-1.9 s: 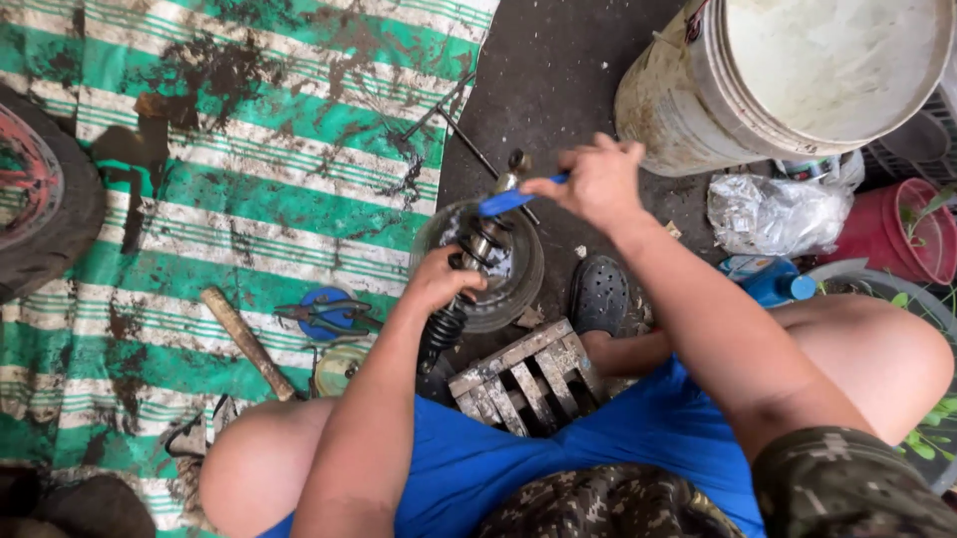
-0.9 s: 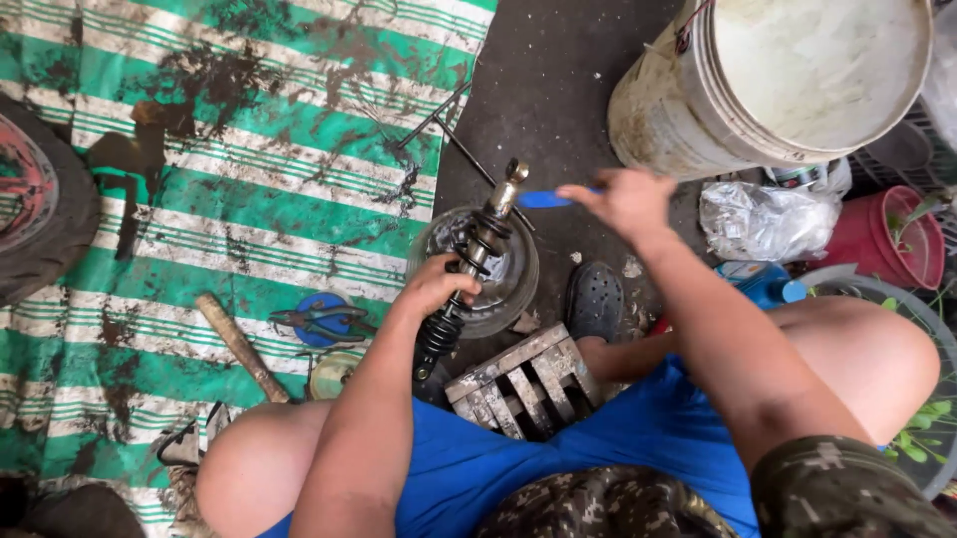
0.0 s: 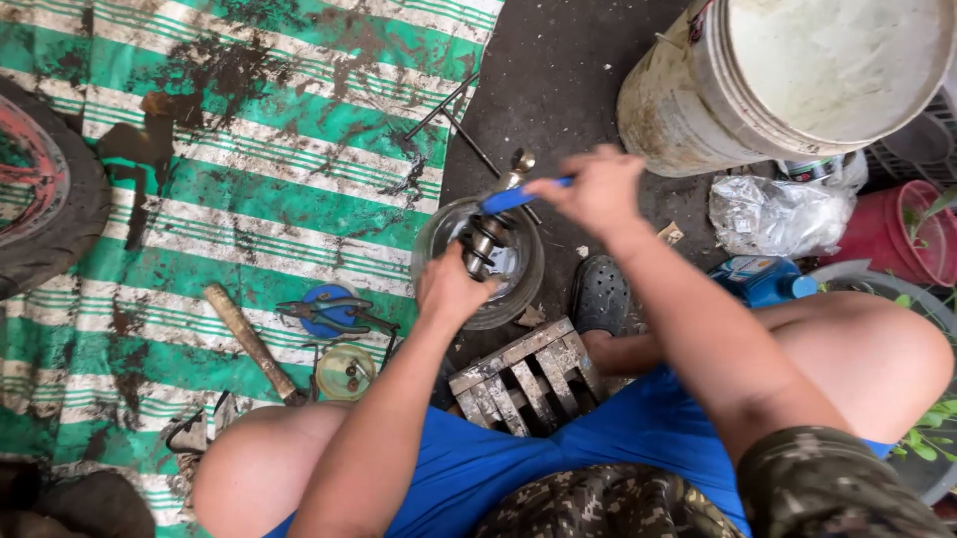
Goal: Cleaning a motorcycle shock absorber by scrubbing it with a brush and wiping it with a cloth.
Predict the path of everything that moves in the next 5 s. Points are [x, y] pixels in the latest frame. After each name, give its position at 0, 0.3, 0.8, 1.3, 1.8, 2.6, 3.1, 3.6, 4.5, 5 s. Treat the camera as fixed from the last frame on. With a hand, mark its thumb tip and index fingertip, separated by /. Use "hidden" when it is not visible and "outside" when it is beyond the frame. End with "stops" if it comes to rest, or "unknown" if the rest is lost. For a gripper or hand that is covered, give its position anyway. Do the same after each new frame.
shock absorber with black coil spring: [477, 260] [471, 261] [472, 264] [471, 263] [471, 265] [451, 235] [450, 240] [484, 260] stops
blue scrub brush: [525, 194] [613, 186] [629, 184] [638, 183] [655, 202] [480, 257] [488, 242] [635, 202] [560, 179] [504, 196]
left hand: [499, 285]/[463, 252] [487, 290]/[466, 266] [486, 287]/[470, 267] [484, 289]/[472, 269] [486, 290]/[466, 259] [457, 282]/[441, 249] [462, 289]/[442, 238] [487, 302]/[475, 255] stops
right hand: [537, 184]/[572, 183] [604, 183]/[642, 195] [617, 181]/[653, 195] [628, 180]/[667, 197] [653, 199]/[700, 214] [502, 262]/[507, 265] [519, 252]/[522, 256] [647, 195]/[668, 213] [564, 179]/[602, 184] [531, 193]/[563, 193]

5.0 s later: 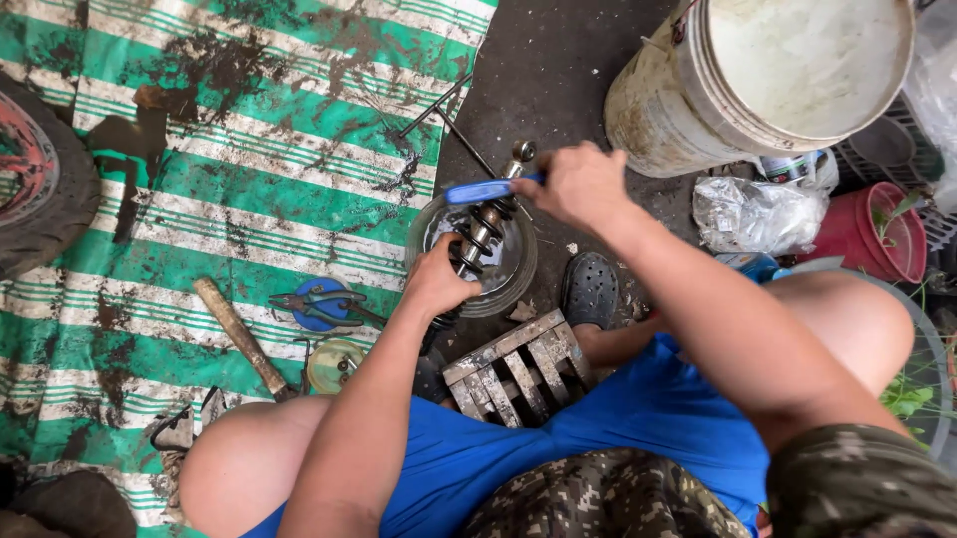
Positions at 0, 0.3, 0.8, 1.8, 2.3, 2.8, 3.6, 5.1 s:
shock absorber with black coil spring: [474, 251] [470, 238] [477, 148] [422, 224] [441, 267] [450, 300] [400, 237] [438, 146]
blue scrub brush: [493, 188] [607, 238] [510, 261] [521, 260] [522, 258] [527, 255] [521, 253] [519, 257]
left hand: [476, 285]/[462, 242] [474, 278]/[464, 231] [496, 233]/[510, 180] [415, 360]/[497, 227] [409, 415]/[500, 309] [413, 449]/[522, 348] [394, 381]/[484, 249] [429, 221]/[366, 147]
right hand: [519, 185]/[551, 186] [646, 245]/[656, 240] [529, 254]/[532, 251] [540, 258]/[541, 254] [541, 253]/[543, 251] [541, 250]/[544, 247] [542, 254]/[541, 244] [546, 259]/[548, 250]

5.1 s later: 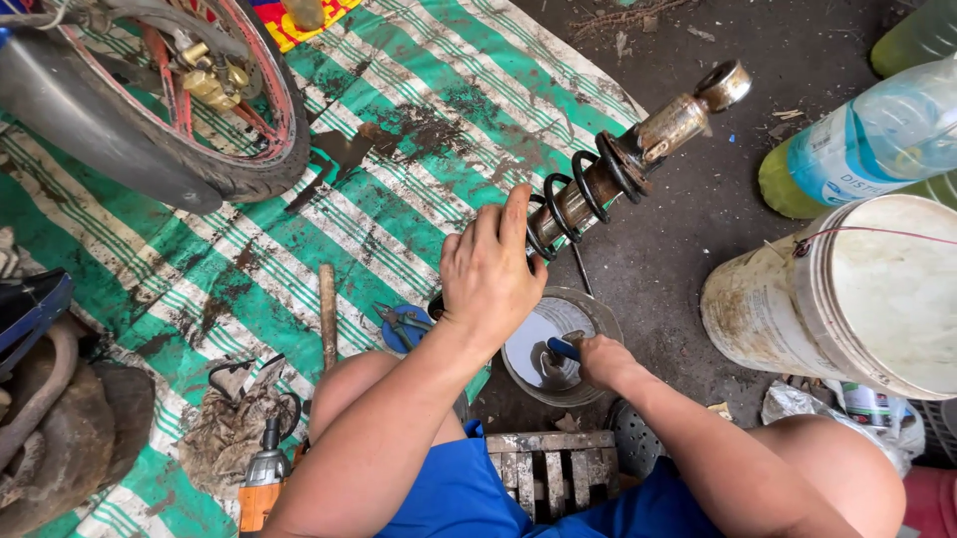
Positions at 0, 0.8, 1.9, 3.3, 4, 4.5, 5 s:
shock absorber with black coil spring: [568, 206] [559, 251] [521, 209] [498, 221] [379, 227] [433, 232] [479, 216]
blue scrub brush: [564, 348] [543, 359] [543, 359] [543, 359] [543, 359] [522, 325] [473, 268]
gray wiping cloth: hidden hidden hidden hidden hidden [550, 309] [585, 306]
left hand: [528, 260]/[523, 181] [541, 263]/[552, 275] [504, 207]/[482, 158] [449, 146]/[481, 129] [308, 184]/[345, 145] [391, 184]/[423, 160] [474, 183]/[459, 148]
right hand: [585, 365]/[589, 360] [721, 200]/[670, 195] [634, 255]/[610, 272] [562, 308]/[540, 345] [564, 323]/[568, 325] [550, 323]/[562, 328] [609, 311]/[604, 313]

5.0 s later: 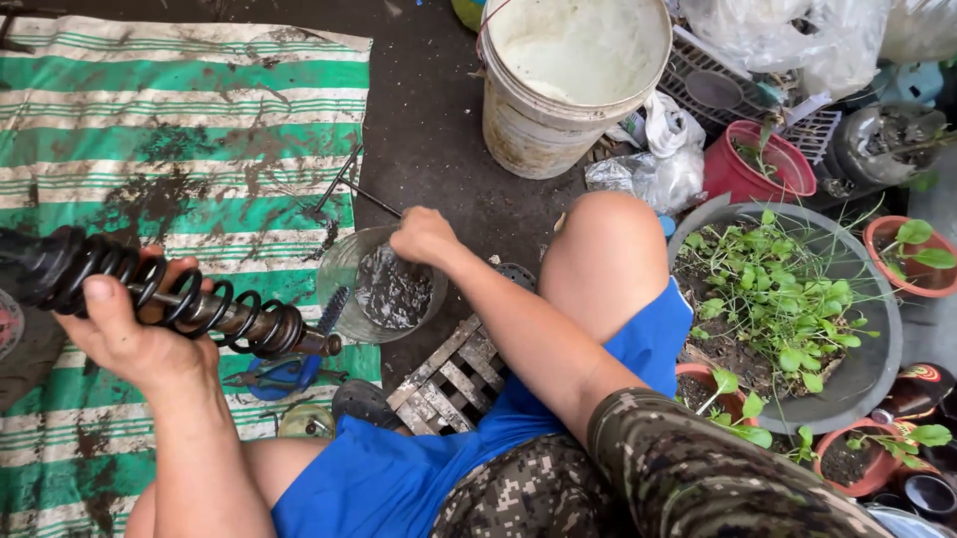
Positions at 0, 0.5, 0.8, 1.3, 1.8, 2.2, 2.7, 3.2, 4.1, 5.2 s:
shock absorber with black coil spring: [157, 296] [229, 273] [256, 281] [272, 255] [269, 246] [275, 232] [286, 230] [283, 227] [285, 230] [300, 243]
gray wiping cloth: [380, 257] [391, 229] [313, 257] [293, 233] [275, 202] [294, 157] [283, 174] [297, 178] [311, 213] [307, 175]
left hand: [94, 282]/[58, 257] [176, 259]/[182, 247] [180, 257]/[201, 244] [211, 221]/[222, 204] [212, 222]/[234, 197] [305, 224]/[231, 200] [335, 222]/[245, 200] [330, 229]/[237, 198] [335, 220]/[239, 186] [335, 250]/[310, 206]
right hand: [406, 240]/[410, 243] [410, 209]/[375, 196] [364, 263]/[307, 236] [290, 216]/[286, 211] [258, 225]/[260, 187] [309, 111]/[264, 124] [257, 180]/[260, 142] [280, 179]/[242, 120] [305, 213]/[274, 187] [291, 125]/[267, 139]

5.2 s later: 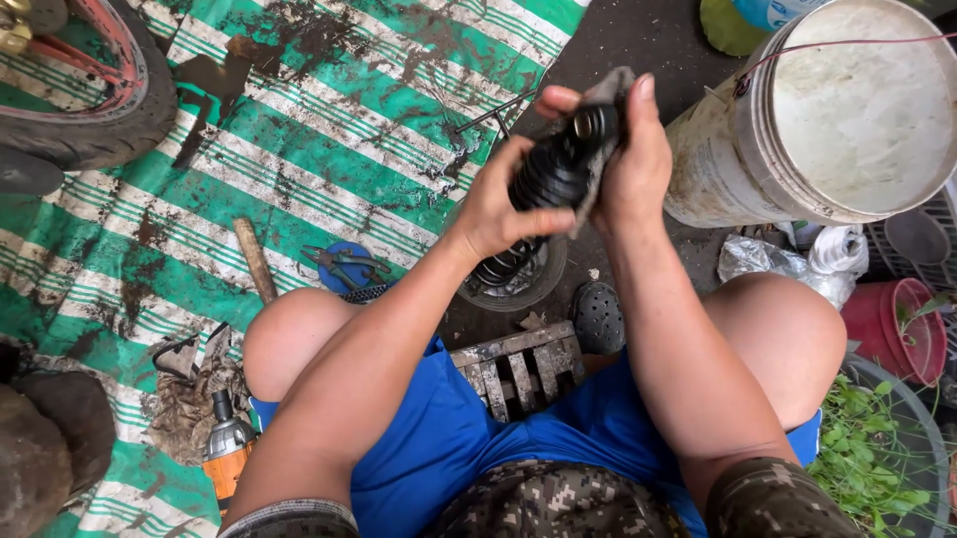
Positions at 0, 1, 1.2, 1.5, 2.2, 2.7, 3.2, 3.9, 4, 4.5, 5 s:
shock absorber with black coil spring: [538, 194] [478, 145] [479, 150] [478, 149] [499, 151] [506, 147] [512, 158] [510, 167] [512, 172] [520, 167] [523, 161]
gray wiping cloth: [604, 142] [555, 155] [530, 155] [531, 191] [536, 206] [540, 201] [545, 206] [553, 211] [555, 213] [540, 206] [546, 201]
left hand: [563, 221]/[555, 162] [423, 79]/[475, 68] [434, 77]/[455, 66] [453, 82]/[462, 89] [511, 91]/[460, 81] [517, 95]/[479, 74] [523, 106]/[504, 79] [498, 131]/[517, 69] [499, 131]/[528, 69] [543, 99]/[504, 78] [543, 101]/[498, 73]
right hand: [642, 91]/[588, 83] [591, 126]/[562, 118] [526, 175]/[517, 159] [502, 230]/[503, 195] [496, 229]/[506, 204] [495, 225]/[511, 192] [511, 225]/[516, 197] [521, 249]/[518, 220] [529, 252]/[523, 228] [502, 226]/[522, 205] [503, 216]/[531, 194]

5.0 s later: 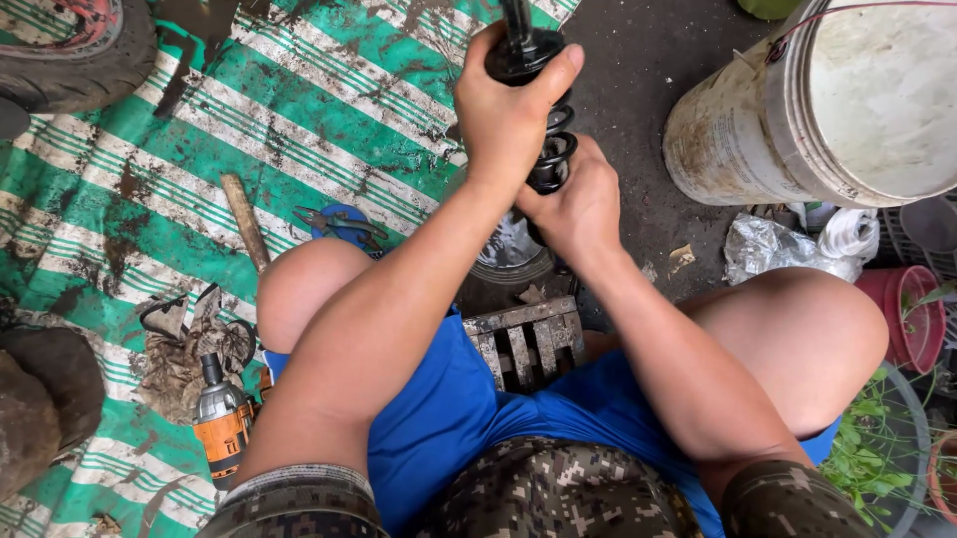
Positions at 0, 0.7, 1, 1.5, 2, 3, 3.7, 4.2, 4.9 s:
shock absorber with black coil spring: [544, 127] [545, 132] [540, 127] [558, 142] [544, 159] [547, 141] [548, 157] [549, 176] [545, 189]
gray wiping cloth: [565, 172] [578, 163] [579, 166] [580, 171] [573, 190] [566, 169] [581, 176] stops
left hand: [572, 60]/[524, 28] [548, 67]/[563, 25] [561, 55]/[509, 36] [586, 81]/[574, 38] [577, 122]/[577, 32] [592, 68]/[552, 32] [570, 70]/[552, 31] [557, 87]/[541, 84] [521, 60]/[532, 53]
right hand: [518, 187]/[549, 165] [546, 210]/[542, 184] [512, 186]/[553, 167] [539, 203]/[545, 179] [525, 216]/[533, 189] [545, 196]/[536, 161] [553, 205]/[540, 180] [549, 212]/[540, 187] [554, 230]/[538, 200]

